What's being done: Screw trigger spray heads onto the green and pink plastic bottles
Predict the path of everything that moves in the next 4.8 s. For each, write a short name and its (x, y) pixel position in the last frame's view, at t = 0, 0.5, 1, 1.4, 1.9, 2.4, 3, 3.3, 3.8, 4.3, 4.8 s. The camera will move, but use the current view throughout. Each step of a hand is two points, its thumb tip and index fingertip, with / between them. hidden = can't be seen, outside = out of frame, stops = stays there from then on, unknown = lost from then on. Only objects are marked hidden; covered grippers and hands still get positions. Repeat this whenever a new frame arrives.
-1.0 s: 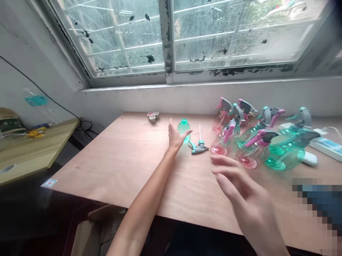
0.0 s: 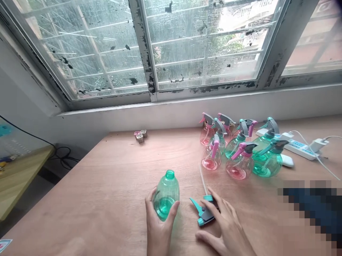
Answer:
green ribbed plastic bottle: (167, 196) (179, 197) (181, 196) (192, 201) (192, 203) (201, 196) (199, 201) (201, 200) (205, 198) (205, 200) (201, 203)
teal and gray trigger spray head: (206, 213) (261, 216) (269, 223) (255, 217) (233, 209) (242, 210) (243, 212) (248, 217) (254, 217) (255, 219) (251, 222)
left hand: (172, 199)/(156, 190) (183, 203)/(170, 187) (182, 204)/(173, 186) (187, 211)/(190, 195) (178, 200)/(169, 185) (190, 205)/(182, 189) (189, 202)/(187, 189) (182, 199)/(184, 191) (193, 208)/(186, 185) (193, 210)/(189, 189) (192, 210)/(184, 190)
right hand: (204, 224)/(201, 202) (291, 220)/(253, 214) (305, 227)/(258, 220) (285, 218)/(241, 208) (222, 210)/(215, 204) (222, 209)/(223, 204) (225, 210)/(222, 210) (222, 213)/(223, 211) (228, 209)/(229, 211) (226, 212)/(227, 211) (223, 215)/(225, 211)

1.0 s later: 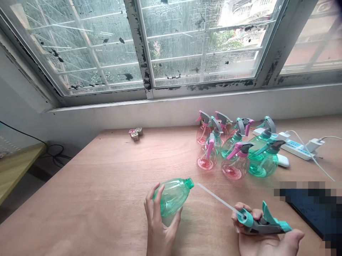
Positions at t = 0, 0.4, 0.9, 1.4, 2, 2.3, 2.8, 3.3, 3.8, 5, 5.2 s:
green ribbed plastic bottle: (173, 197) (185, 202) (184, 204) (194, 196) (192, 202) (194, 201) (198, 198) (198, 201) (194, 204) (199, 205) (197, 205)
teal and gray trigger spray head: (262, 224) (249, 218) (226, 210) (235, 210) (236, 213) (242, 218) (248, 218) (249, 220) (244, 223) (251, 221) (249, 222)
left hand: (174, 205)/(166, 186) (179, 212)/(183, 195) (171, 201)/(162, 185) (182, 206)/(176, 189) (182, 203)/(180, 189) (174, 200)/(177, 191) (186, 209)/(180, 186) (185, 211)/(182, 189) (184, 212)/(178, 191) (193, 217)/(181, 186) (195, 221)/(179, 186)
right hand: (298, 230)/(251, 222) (278, 220)/(235, 208) (215, 211)/(209, 205) (215, 210)/(216, 204) (218, 212)/(215, 210) (215, 215)/(216, 212) (221, 211)/(222, 211) (219, 213)/(221, 212) (216, 217)/(218, 212) (223, 212)/(223, 211) (220, 215)/(221, 212)

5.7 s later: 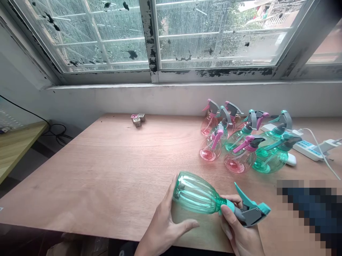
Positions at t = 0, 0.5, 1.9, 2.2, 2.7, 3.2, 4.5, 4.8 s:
left hand: (197, 217)/(178, 175) (194, 211)/(181, 175) (193, 212)/(177, 176) (194, 212)/(178, 176) (193, 211)/(179, 176) (193, 211)/(179, 175) (193, 212)/(178, 176) (195, 216)/(178, 176)

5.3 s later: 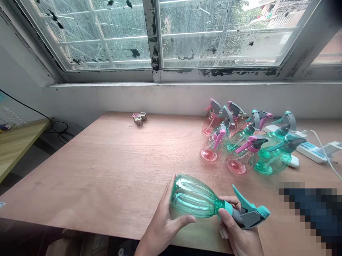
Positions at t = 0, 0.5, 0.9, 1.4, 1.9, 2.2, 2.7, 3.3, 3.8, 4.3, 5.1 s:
left hand: (195, 215)/(177, 175) (195, 217)/(177, 176) (194, 210)/(178, 174) (193, 208)/(181, 175) (196, 214)/(181, 174) (198, 219)/(180, 174) (194, 212)/(180, 176) (194, 213)/(178, 175) (193, 214)/(179, 176) (184, 206)/(178, 177) (187, 209)/(177, 179)

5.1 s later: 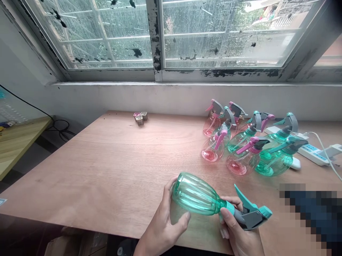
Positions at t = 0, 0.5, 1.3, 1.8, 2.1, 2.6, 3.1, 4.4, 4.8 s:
left hand: (187, 209)/(178, 179) (194, 211)/(180, 175) (198, 221)/(180, 176) (196, 219)/(179, 175) (194, 220)/(176, 175) (197, 220)/(178, 175) (194, 213)/(180, 175) (196, 217)/(178, 174) (191, 207)/(180, 174)

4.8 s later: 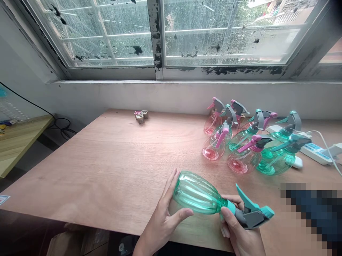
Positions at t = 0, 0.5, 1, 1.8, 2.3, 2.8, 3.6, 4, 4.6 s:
left hand: (191, 205)/(180, 172) (191, 205)/(180, 171) (194, 212)/(178, 173) (189, 209)/(173, 172) (193, 209)/(177, 172) (188, 204)/(180, 174) (191, 216)/(177, 174) (193, 212)/(180, 174) (193, 211)/(180, 173)

